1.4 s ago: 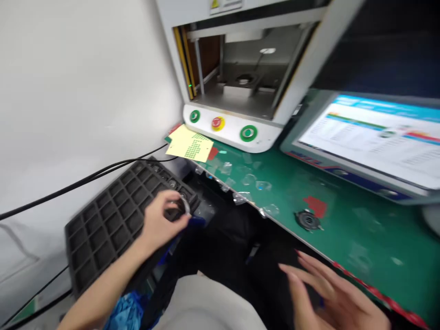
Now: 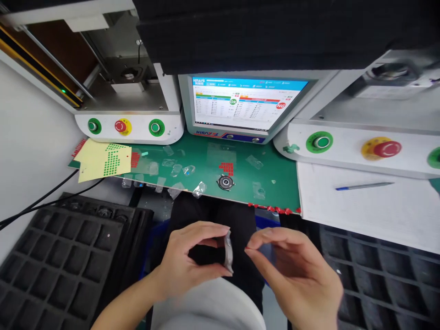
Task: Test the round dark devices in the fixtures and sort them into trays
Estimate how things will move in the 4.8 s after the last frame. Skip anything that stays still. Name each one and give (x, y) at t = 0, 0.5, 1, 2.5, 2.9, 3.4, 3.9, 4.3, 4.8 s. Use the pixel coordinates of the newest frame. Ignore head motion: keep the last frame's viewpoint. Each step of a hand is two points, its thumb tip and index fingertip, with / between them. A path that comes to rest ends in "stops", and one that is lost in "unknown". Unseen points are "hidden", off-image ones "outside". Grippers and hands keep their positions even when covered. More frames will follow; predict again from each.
round dark watch device: (224, 252) (227, 250) (229, 250) (214, 248) (216, 253) (225, 255) (228, 261) (229, 278) (228, 276)
left hand: (234, 276)/(231, 233) (228, 256)/(232, 236) (231, 256)/(232, 239) (215, 236)/(221, 248) (224, 243)/(229, 255) (228, 255)/(246, 254) (233, 262)/(245, 263) (224, 249)/(238, 272) (218, 243)/(233, 267)
right hand: (249, 244)/(260, 237) (244, 254)/(254, 248) (242, 253)/(256, 244) (244, 237)/(236, 228) (227, 240)/(221, 225) (233, 245)/(222, 234) (242, 251)/(223, 233) (222, 292)/(252, 261) (221, 299)/(253, 289)

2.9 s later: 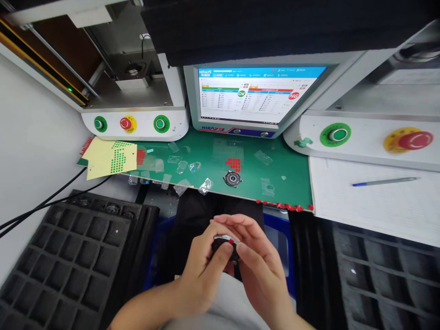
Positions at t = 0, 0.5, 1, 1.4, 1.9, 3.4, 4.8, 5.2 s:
round dark watch device: (232, 179) (232, 179) (232, 179) (232, 179) (232, 179) (233, 177) (223, 162) (223, 162)
round dark watch device: (225, 250) (235, 253) (238, 259) (240, 276) (238, 274) (276, 214) (252, 162) (252, 162)
left hand: (234, 240)/(239, 252) (239, 253)/(259, 252) (245, 260)/(257, 262) (236, 247)/(250, 271) (228, 240)/(244, 266) (236, 183)/(241, 174) unknown
right hand: (238, 238)/(230, 222) (244, 242)/(233, 232) (254, 249)/(233, 231) (233, 290)/(268, 261) (233, 298)/(267, 289) (283, 219)/(307, 210) unknown

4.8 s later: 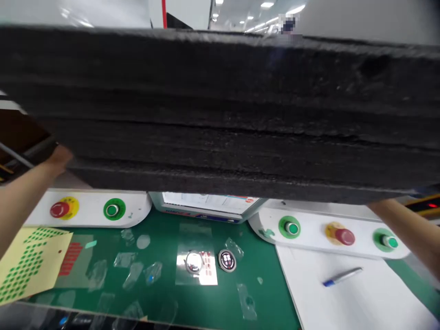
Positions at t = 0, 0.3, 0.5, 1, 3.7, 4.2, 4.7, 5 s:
round dark watch device: hidden hidden hidden (123, 252) (135, 253) stops
round dark watch device: hidden hidden hidden (318, 271) (295, 271) stops

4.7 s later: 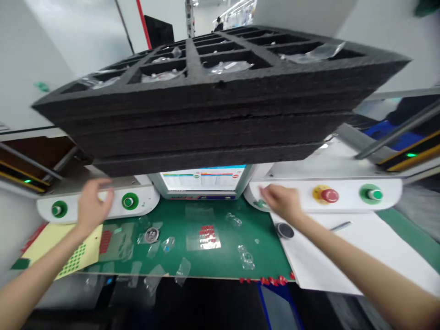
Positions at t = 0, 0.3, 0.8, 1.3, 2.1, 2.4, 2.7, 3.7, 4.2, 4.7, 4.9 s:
round dark watch device: (151, 236) (151, 236) (154, 239) (201, 294) outside outside outside outside outside (137, 329) (126, 317)
left hand: (123, 195)/(123, 191) (128, 244)/(136, 243) (149, 247)/(159, 237) (192, 305)/(201, 280) outside outside outside outside unknown
right hand: (251, 183)/(262, 189) (205, 206)/(213, 209) (203, 211)/(213, 220) (233, 325)/(233, 320) outside outside unknown

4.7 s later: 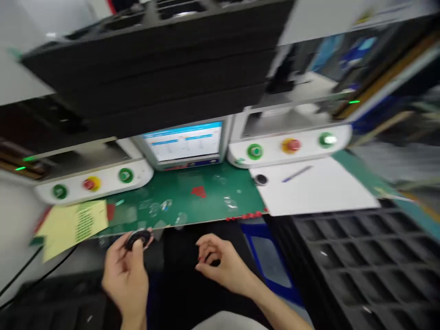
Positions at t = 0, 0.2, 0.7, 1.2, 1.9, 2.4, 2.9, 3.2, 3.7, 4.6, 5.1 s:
round dark watch device: (140, 255) (131, 252) (154, 248) (170, 250) (200, 240) (301, 214) hidden hidden hidden hidden hidden
round dark watch device: (261, 179) (261, 179) (261, 179) (261, 179) (261, 179) (261, 179) (261, 179) (261, 179) (261, 179) (218, 250) (222, 278)
clear protective film: (180, 221) (180, 221) (177, 229) (172, 250) (200, 240) hidden hidden hidden hidden hidden hidden
right hand: (192, 269)/(194, 253) (172, 240)/(179, 249) (171, 235)/(180, 249) (166, 254)/(181, 278) (204, 239)/(202, 243) (292, 212)/(297, 215) unknown

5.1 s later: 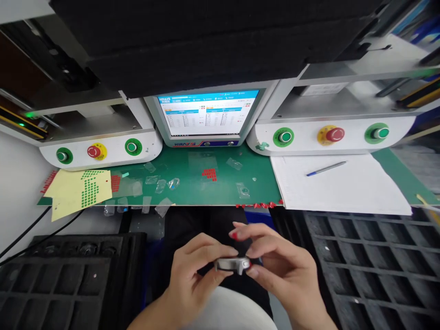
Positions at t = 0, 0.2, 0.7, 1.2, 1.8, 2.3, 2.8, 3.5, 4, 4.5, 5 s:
round dark watch device: (233, 264) (236, 265) (238, 267) (239, 272) (239, 279) (238, 281) (236, 284) (149, 228) (118, 234) (182, 234) (184, 244)
clear protective film: (164, 207) (164, 207) (164, 207) (164, 207) (164, 207) (164, 207) (164, 207) (164, 207) (156, 210) (175, 235) (178, 249)
left hand: (233, 269)/(241, 256) (228, 272)/(241, 254) (221, 270)/(241, 253) (223, 276)/(241, 261) (224, 280)/(244, 268) (222, 285)/(244, 271) (220, 286)/(241, 271) (147, 229)/(149, 227) (114, 234)/(116, 234) (164, 229)/(181, 231) (165, 233)/(187, 242)
right hand: (243, 266)/(245, 258) (244, 271)/(248, 256) (248, 261)/(249, 265) (250, 270)/(251, 275) (256, 277)/(253, 282) (260, 279)/(255, 285) (260, 278)/(252, 288) (213, 231)/(213, 228) (164, 211)/(145, 206) (182, 242)/(166, 246) (183, 255)/(158, 242)

